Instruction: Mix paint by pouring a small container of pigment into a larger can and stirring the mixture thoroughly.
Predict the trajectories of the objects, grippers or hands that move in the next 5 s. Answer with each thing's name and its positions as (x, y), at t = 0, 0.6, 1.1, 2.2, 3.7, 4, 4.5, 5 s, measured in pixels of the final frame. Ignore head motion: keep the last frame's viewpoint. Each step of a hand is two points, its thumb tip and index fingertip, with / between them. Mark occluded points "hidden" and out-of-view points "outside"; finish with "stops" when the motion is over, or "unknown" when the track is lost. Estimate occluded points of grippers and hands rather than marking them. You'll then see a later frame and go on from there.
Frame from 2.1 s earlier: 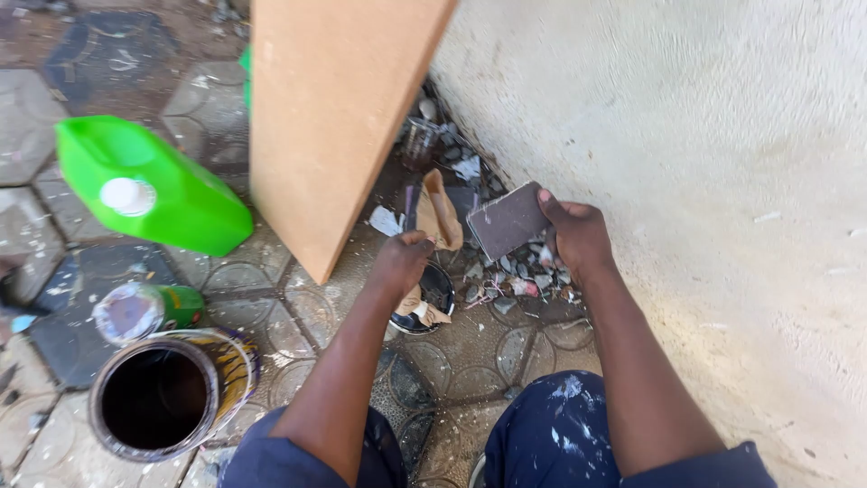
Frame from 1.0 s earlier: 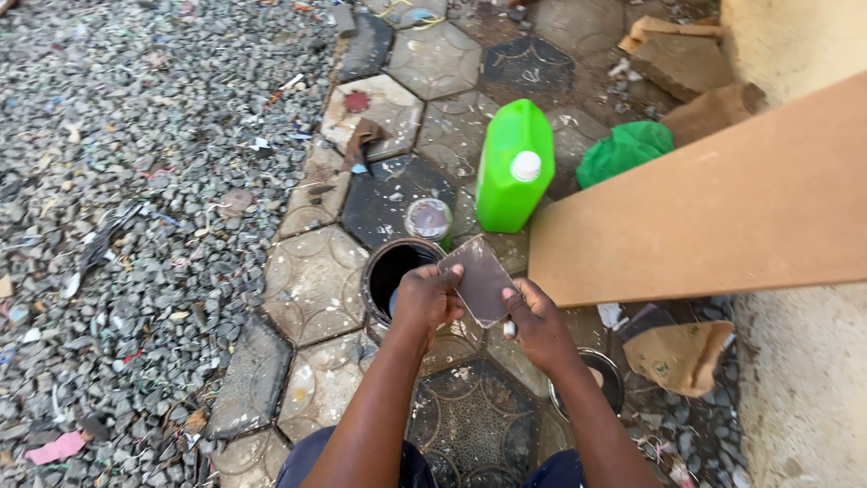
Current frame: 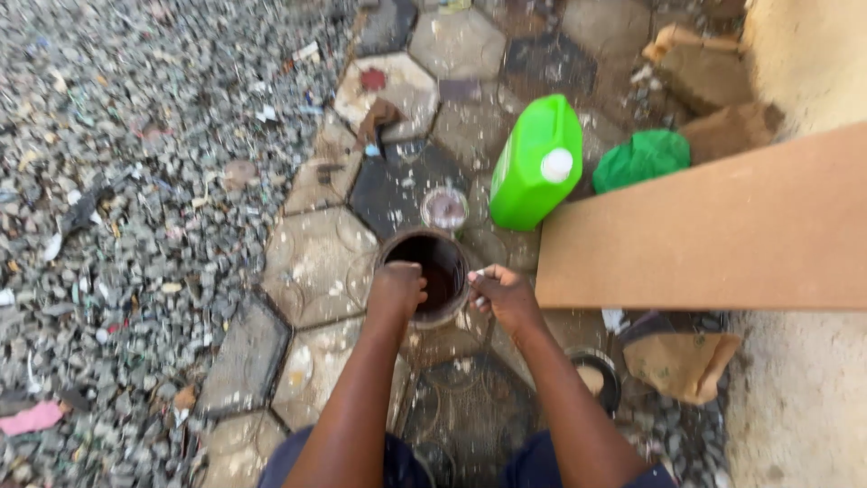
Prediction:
small green-labelled paint tin: (444, 210) (444, 210) (444, 210) (444, 210) (432, 273) (360, 423) outside outside
left hand: (437, 266)/(429, 258) (400, 322)/(394, 323) (400, 313)/(363, 284) (462, 329)/(449, 309) (359, 192)/(401, 200) (241, 370)/(315, 372) outside/(247, 479) outside
right hand: (472, 276)/(474, 284) (463, 322)/(474, 291) (465, 301)/(460, 298) (465, 263)/(471, 258) (398, 288)/(406, 171) (303, 397)/(318, 360) (227, 474)/(261, 458) outside

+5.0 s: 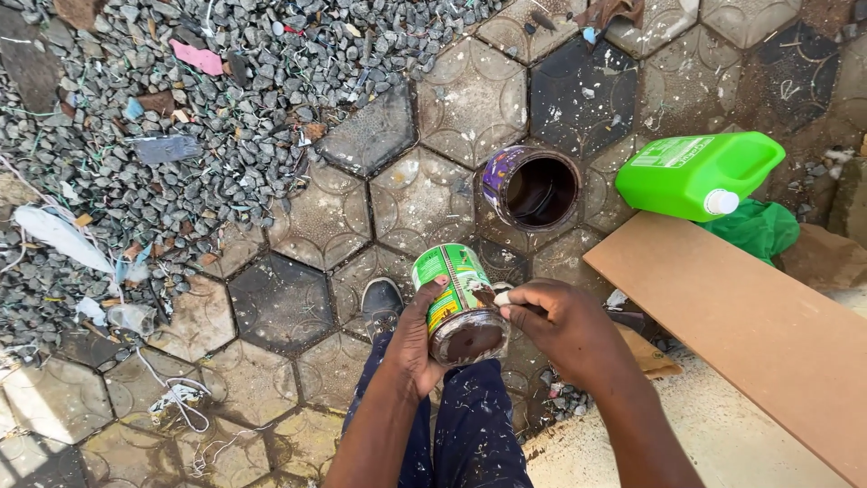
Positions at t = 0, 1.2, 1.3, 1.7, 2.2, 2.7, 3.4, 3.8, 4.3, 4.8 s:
small green-labelled paint tin: (458, 304) (467, 312) (466, 314) (473, 314) (487, 312) (475, 300) (483, 254) (493, 223) (464, 249) (399, 261)
strip of clear sealing tape: hidden hidden hidden hidden hidden (539, 314) (543, 267) (528, 223) (507, 162) (435, 177)
left hand: (449, 280)/(460, 288) (472, 286)/(457, 292) (470, 285)/(457, 291) (477, 292)/(462, 290) (492, 291)/(474, 288) (471, 273)/(476, 286) (456, 232)/(484, 241) (463, 196)/(489, 204) (429, 229)/(472, 233) (356, 255)/(406, 249)
right hand: (512, 300)/(505, 302) (503, 332)/(516, 328) (507, 324)/(516, 325) (522, 324)/(523, 324) (537, 320)/(537, 321) (558, 304)/(562, 308) (559, 272)/(554, 297) (423, 436)/(419, 446) (538, 158)/(543, 152) (466, 175)/(471, 169)

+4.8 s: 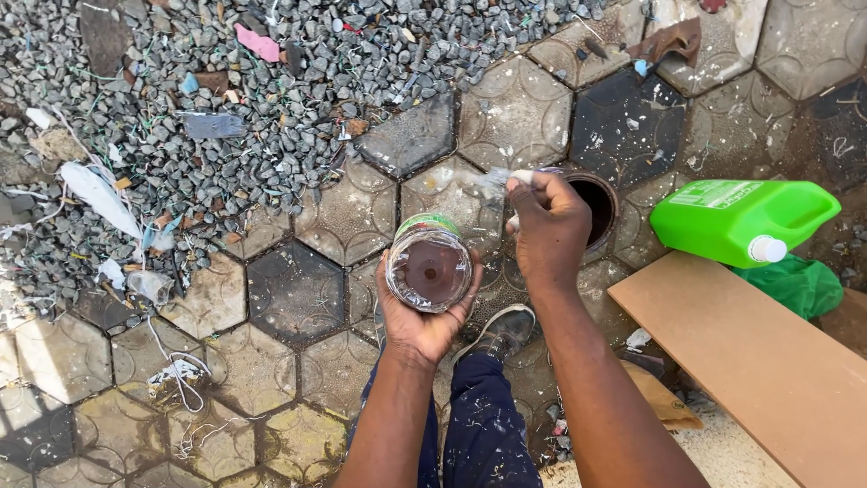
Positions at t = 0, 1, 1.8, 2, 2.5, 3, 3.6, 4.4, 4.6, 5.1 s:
small green-labelled paint tin: (428, 263) (406, 268) (432, 263) (444, 265) (464, 249) (458, 198) (458, 208) stops
strip of clear sealing tape: (481, 180) (425, 204) (484, 186) (488, 199) (478, 217) (453, 161) (459, 137) (438, 129) (436, 127) (441, 169)
left hand: (388, 249)/(438, 251) (352, 257)/(405, 247) (387, 244)/(434, 243) (409, 239)/(449, 251) (431, 234)/(452, 247) (431, 197)/(440, 206) (447, 142)/(449, 141) (421, 131)/(424, 127) (424, 129)/(418, 113) (443, 157)/(441, 158)
right hand: (513, 182)/(518, 177) (445, 198)/(466, 176) (514, 208)/(518, 185) (521, 224)/(512, 209) (497, 221)/(505, 215) (464, 177)/(473, 181) (516, 157)/(521, 153) (498, 172)/(499, 168) (494, 179)/(495, 175) (464, 237)/(468, 239)

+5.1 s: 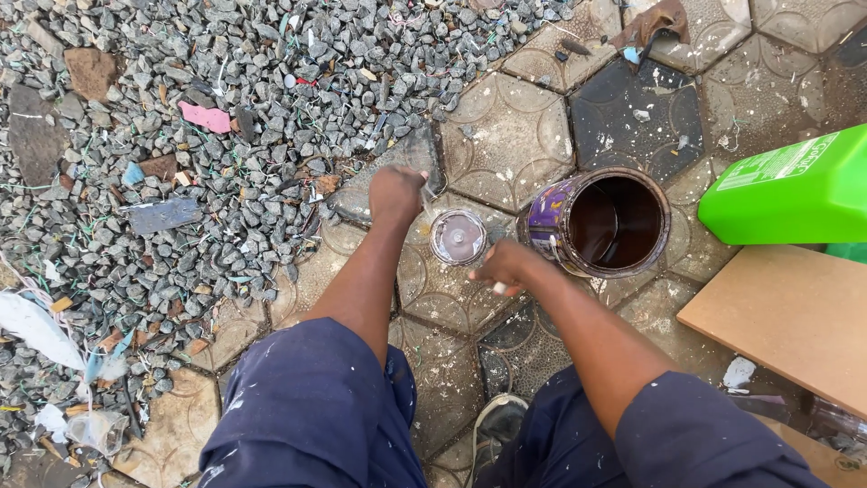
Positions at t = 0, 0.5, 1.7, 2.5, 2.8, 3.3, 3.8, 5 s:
small green-labelled paint tin: (458, 237) (458, 237) (466, 213) (472, 198) (472, 198) (468, 200) (450, 214) (469, 186)
strip of clear sealing tape: (428, 198) (422, 153) hidden (492, 243) (510, 206) (480, 163) (446, 115) (432, 181)
left hand: (428, 183)/(426, 185) (422, 157)/(410, 170) (446, 206)/(438, 208) (494, 234)/(485, 242) (446, 261)/(448, 270) (368, 166)/(371, 171) (417, 101)/(417, 90) (459, 199)/(453, 209)
right hand: (476, 277)/(480, 278) (486, 259)/(490, 259) (519, 178)/(514, 184) (497, 253)/(508, 255) (517, 182)/(527, 153) (482, 213)/(492, 174) (470, 216)/(454, 182) (488, 278)/(487, 278)

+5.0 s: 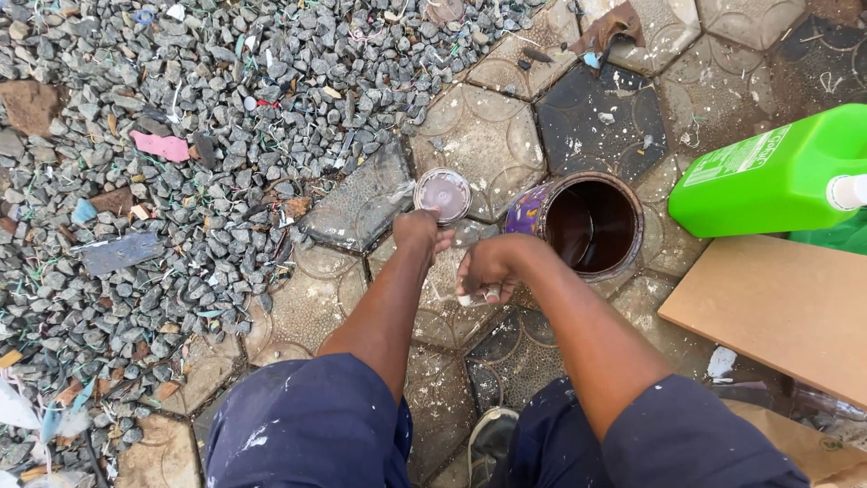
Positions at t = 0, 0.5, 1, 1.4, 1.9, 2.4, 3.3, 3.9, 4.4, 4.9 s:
small green-labelled paint tin: (442, 197) (442, 197) (437, 199) (438, 198) (445, 200) (450, 218) (440, 223) (444, 217) (447, 217) (442, 222)
strip of clear sealing tape: (404, 194) (472, 173) (313, 121) (342, 144) stops
left hand: (433, 210)/(428, 220) (395, 234)/(399, 239) (302, 123)/(298, 116) (364, 160)/(348, 141) (429, 194)/(423, 195) (430, 201)/(435, 202) (422, 230)/(415, 235) (428, 224)/(416, 228) (432, 210)/(430, 204) (418, 199)/(421, 204)
right hand: (468, 289)/(467, 289) (484, 169)/(493, 135) (464, 215)/(462, 161) (466, 199)/(472, 158) (454, 207)/(470, 179) (467, 205)/(474, 193) (460, 216)/(468, 215) (465, 215)/(471, 218) (467, 208)/(472, 207) (463, 209)/(466, 209)

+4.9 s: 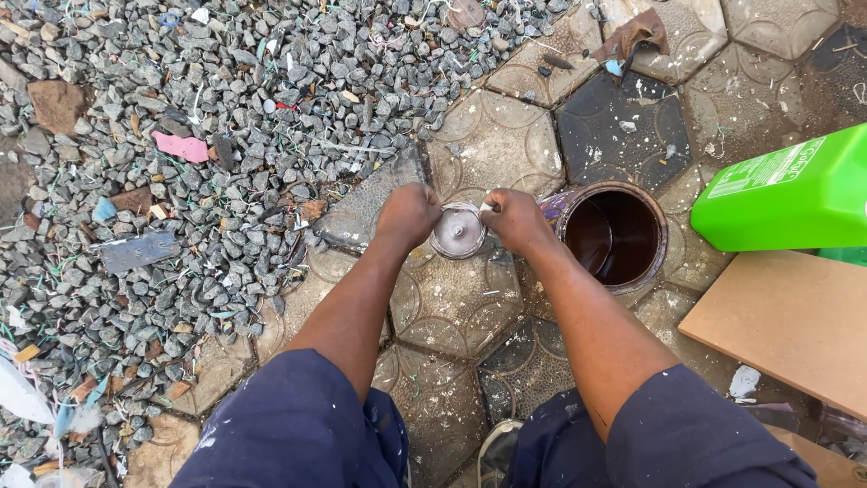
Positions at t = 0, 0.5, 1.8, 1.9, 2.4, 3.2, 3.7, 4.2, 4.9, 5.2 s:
scrap of clear sealing tape: hidden hidden hidden hidden hidden hidden (455, 198) (483, 255) (494, 245) (480, 273)
left hand: (436, 209)/(438, 215) (455, 205)/(455, 210) (450, 212)/(453, 215) (448, 210)/(454, 213) (449, 208)/(455, 212) (459, 213)/(461, 213) (434, 225)/(432, 213) (424, 222)/(429, 224) (433, 198)/(433, 208) (439, 275)/(430, 280)
right hand: (481, 220)/(484, 220) (471, 218)/(476, 198) (465, 220)/(465, 218) (466, 218)/(467, 218) (465, 208)/(472, 218) (475, 211)/(474, 218) (483, 212)/(471, 193) (520, 256)/(515, 252) (498, 227)/(509, 227) (482, 277)/(501, 266)

